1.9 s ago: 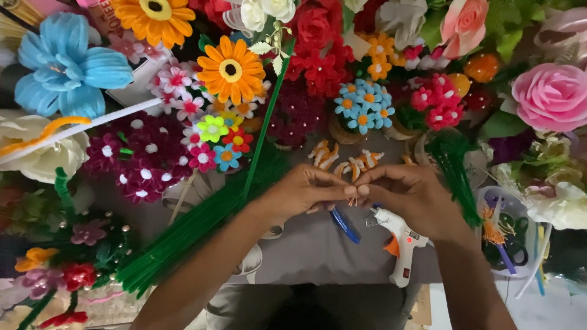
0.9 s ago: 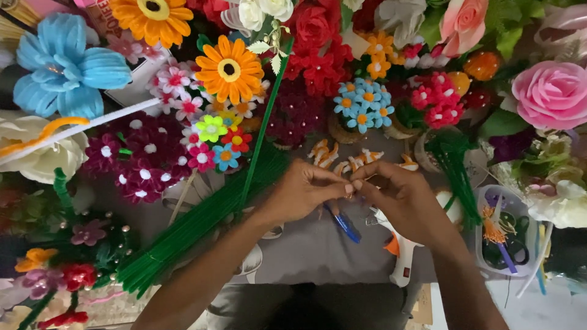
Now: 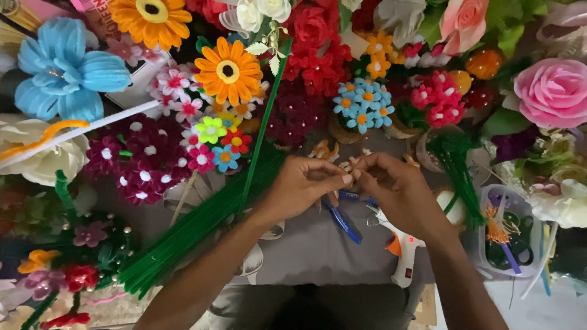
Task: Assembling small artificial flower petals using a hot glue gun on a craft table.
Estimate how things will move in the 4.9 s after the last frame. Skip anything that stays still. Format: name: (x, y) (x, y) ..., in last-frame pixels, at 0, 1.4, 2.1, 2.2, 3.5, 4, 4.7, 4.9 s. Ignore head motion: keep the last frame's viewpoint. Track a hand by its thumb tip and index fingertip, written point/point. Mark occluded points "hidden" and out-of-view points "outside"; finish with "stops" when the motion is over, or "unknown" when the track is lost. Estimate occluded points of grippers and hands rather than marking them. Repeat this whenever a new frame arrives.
small bunch of thin orange flower stamens: (351, 176) (350, 178) (351, 197) (352, 195) (358, 190) (352, 189) stops
left hand: (347, 179)/(349, 176) (347, 182)/(352, 178) (348, 199)/(352, 195) (349, 194)/(353, 192) (353, 194)/(355, 183) (347, 190)/(350, 190) (347, 196)/(349, 198) (348, 194)/(351, 195)
right hand: (359, 178)/(354, 177) (354, 176)/(354, 174) (359, 198)/(352, 189) (363, 196)/(357, 186) (366, 190)/(361, 181) (363, 196)/(357, 180) (363, 200)/(354, 194) (362, 197)/(355, 193)

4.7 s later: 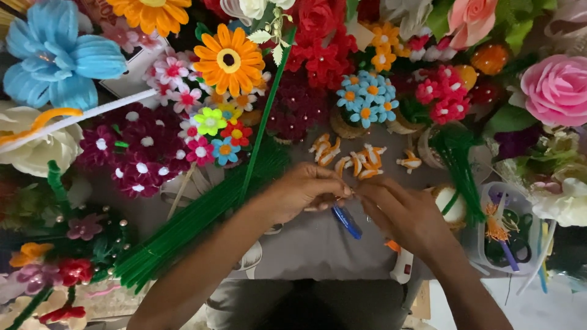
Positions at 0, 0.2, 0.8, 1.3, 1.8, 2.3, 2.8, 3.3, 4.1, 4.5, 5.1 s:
left hand: (349, 192)/(351, 194) (351, 190)/(353, 191) (347, 191)/(346, 195) (359, 198)/(360, 197) (345, 191)/(346, 191) (362, 198)/(354, 198) (345, 183)/(348, 189) (347, 190)/(344, 194) (342, 170)/(343, 168) (334, 152)/(337, 144) (322, 147)/(324, 148)
right hand: (366, 196)/(357, 191) (365, 194)/(358, 189) (370, 197)/(352, 189) (372, 200)/(366, 202) (370, 202)/(352, 190) (370, 193)/(367, 195) (359, 199)/(352, 184) (373, 203)/(351, 193) (366, 188)/(358, 186) (290, 220)/(283, 218) (299, 193)/(306, 202)

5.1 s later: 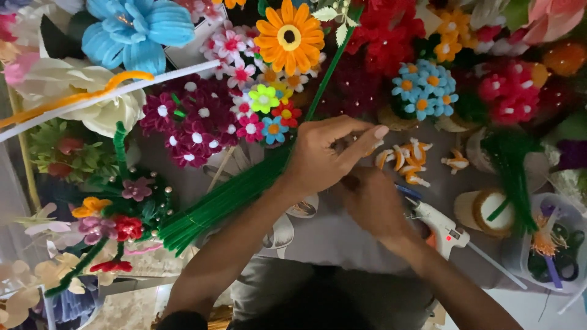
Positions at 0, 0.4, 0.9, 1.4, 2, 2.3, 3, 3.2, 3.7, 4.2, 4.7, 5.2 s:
small bunch of thin orange flower stamens: hidden hidden hidden (372, 119) (377, 126) (377, 123) (382, 143) (381, 145) (374, 132) (372, 133) (388, 152) (383, 166)
left hand: (383, 132)/(383, 133) (378, 131)/(378, 131) (387, 142)/(388, 135) (375, 121)/(375, 116) (378, 127)/(379, 123) (379, 127)/(378, 118) (387, 138)/(388, 135) (384, 139)/(384, 137) (380, 127)/(382, 124) (381, 125)/(383, 122) (388, 151)/(389, 148) (395, 159)/(396, 159)
right hand: (338, 180)/(343, 189) (340, 174)/(342, 184) (375, 151)/(373, 153) (330, 184)/(332, 182) (327, 190)/(332, 197) (328, 196)/(338, 200) (380, 161)/(388, 166) (375, 163)/(382, 166) (312, 173)/(323, 172) (348, 187)/(348, 182) (390, 160)/(390, 166) (401, 160)/(399, 151)

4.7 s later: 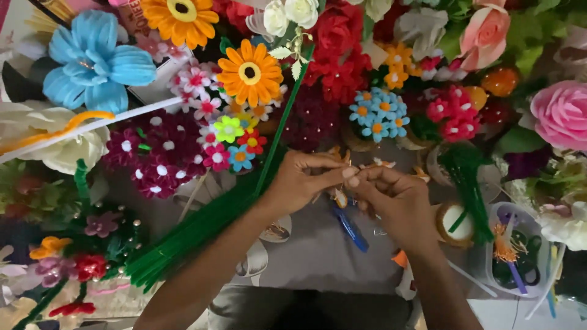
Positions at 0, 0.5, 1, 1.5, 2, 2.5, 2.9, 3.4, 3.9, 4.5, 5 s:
small bunch of thin orange flower stamens: (349, 174) (345, 188) (348, 196) (347, 200) (346, 202) (345, 206) (344, 194) (347, 200) (348, 191) (361, 190) (357, 174)
left hand: (348, 173)/(349, 170) (355, 180)/(357, 180) (356, 192)/(356, 192) (356, 196)/(357, 196) (355, 202)/(355, 202) (356, 205)/(354, 206) (355, 191)/(354, 194) (355, 195)/(353, 198) (351, 192)/(353, 196) (357, 198)/(356, 197) (354, 174)/(353, 173)
right hand: (351, 181)/(353, 187) (359, 181)/(357, 173) (360, 185)/(356, 184) (359, 190)/(354, 187) (355, 190)/(351, 190) (356, 195)/(349, 190) (359, 190)/(355, 184) (356, 195)/(352, 191) (355, 189)/(353, 188) (371, 185)/(368, 179) (366, 177)/(368, 173)

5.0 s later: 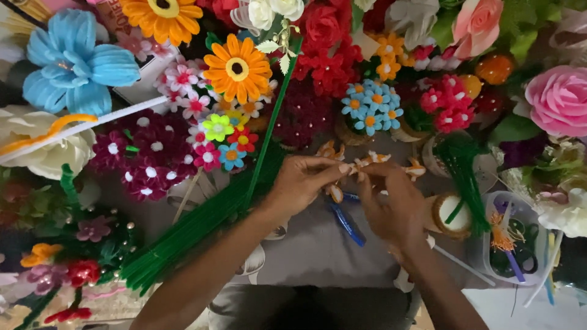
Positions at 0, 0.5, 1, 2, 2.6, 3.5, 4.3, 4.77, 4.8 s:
small bunch of thin orange flower stamens: (351, 169) (341, 159) (339, 156) (351, 177) (352, 178) (354, 183) stops
left hand: (348, 169)/(347, 168) (342, 156)/(343, 157) (340, 154)/(343, 159) (353, 174)/(354, 180) (352, 175)/(352, 182) (353, 183)/(354, 183) (350, 189)/(348, 191) (355, 187)/(350, 190) (356, 188)/(351, 193)
right hand: (360, 171)/(362, 167) (345, 177)/(345, 172) (332, 182)/(333, 173) (354, 183)/(355, 168) (354, 182)/(353, 172) (357, 186)/(356, 179) (362, 191)/(356, 189) stops

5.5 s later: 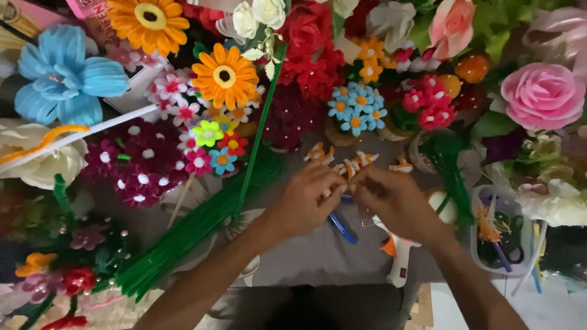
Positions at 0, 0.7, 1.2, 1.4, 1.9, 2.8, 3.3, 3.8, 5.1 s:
small bunch of thin orange flower stamens: (349, 186) (345, 194) (353, 188) (355, 189) (328, 205) (285, 232) stops
orange and white pipe-cleaner petal: (326, 194) (326, 194) (326, 194) (326, 194) (326, 194) (340, 184) (348, 178) (358, 179) (349, 171)
left hand: (346, 188)/(344, 189) (343, 192)/(343, 199) (349, 186)/(352, 193) (348, 189)/(355, 183) (331, 171)/(336, 156) (328, 184)/(328, 187) (339, 181)/(344, 183) (349, 188)/(352, 184) (343, 180)/(345, 179)
right hand: (363, 194)/(353, 196) (349, 198)/(346, 194) (358, 186)/(355, 198) (361, 188)/(356, 199) (313, 215)/(308, 218) (327, 206)/(332, 195) (361, 176)/(362, 163) (368, 167)/(358, 179) (391, 260)/(404, 259)

